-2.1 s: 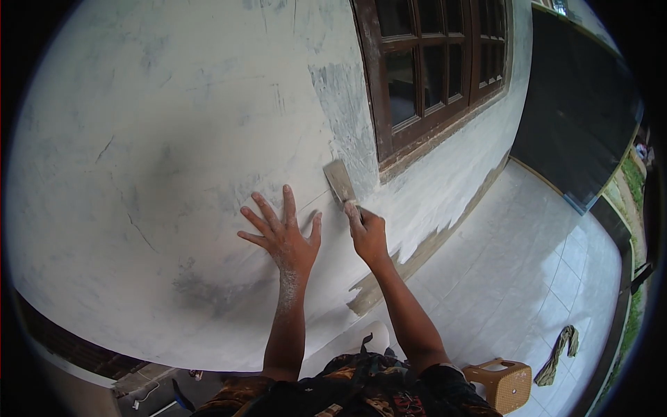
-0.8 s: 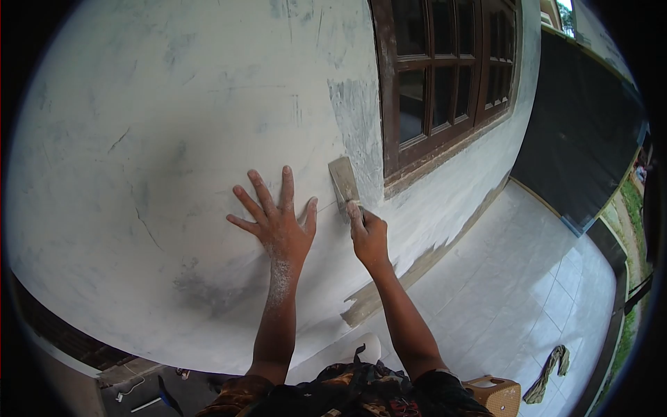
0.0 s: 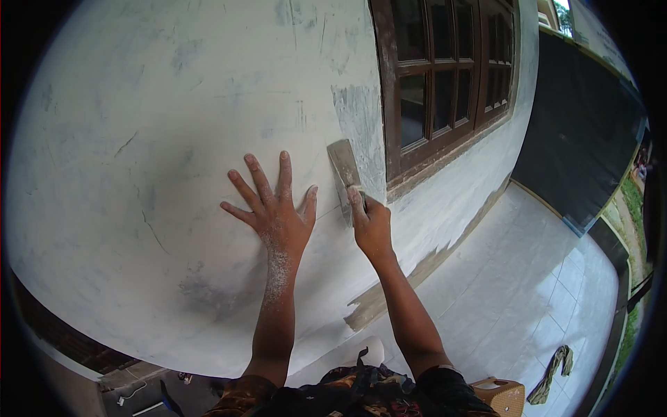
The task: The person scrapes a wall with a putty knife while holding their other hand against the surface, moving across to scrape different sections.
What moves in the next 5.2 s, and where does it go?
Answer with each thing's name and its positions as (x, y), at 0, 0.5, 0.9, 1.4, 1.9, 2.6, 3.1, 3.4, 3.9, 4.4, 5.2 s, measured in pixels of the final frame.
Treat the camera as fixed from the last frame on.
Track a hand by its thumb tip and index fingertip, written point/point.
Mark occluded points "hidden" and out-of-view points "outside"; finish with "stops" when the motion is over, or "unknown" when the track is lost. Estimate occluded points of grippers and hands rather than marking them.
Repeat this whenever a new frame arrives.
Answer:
metal putty knife: (347, 171) (341, 141) (341, 138) (344, 158) (352, 189) (363, 244) (355, 218) (354, 221) (353, 234) (353, 227) (354, 222)
right hand: (352, 189)/(353, 209) (347, 165)/(351, 184) (346, 164)/(347, 178) (350, 178)/(353, 194) (358, 208)/(363, 224) (367, 260)/(360, 276) (360, 236)/(357, 253) (361, 239)/(360, 256) (358, 249)/(360, 266) (357, 241)/(357, 262) (358, 238)/(357, 258)

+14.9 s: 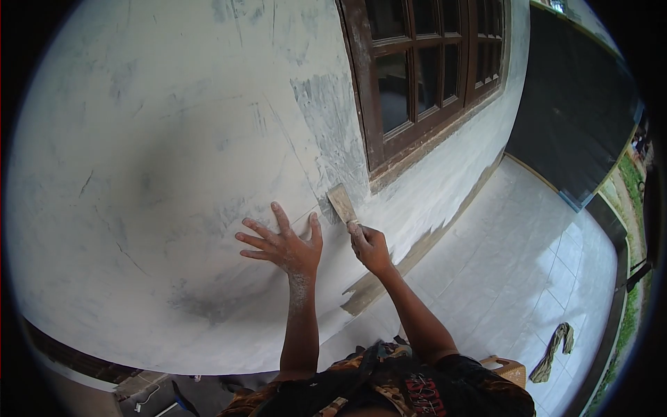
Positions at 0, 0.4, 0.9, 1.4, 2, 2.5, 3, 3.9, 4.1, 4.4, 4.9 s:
metal putty knife: (344, 210) (343, 211) (347, 225) (343, 213) (345, 223) (341, 213) (343, 226) (335, 215) (342, 223) stops

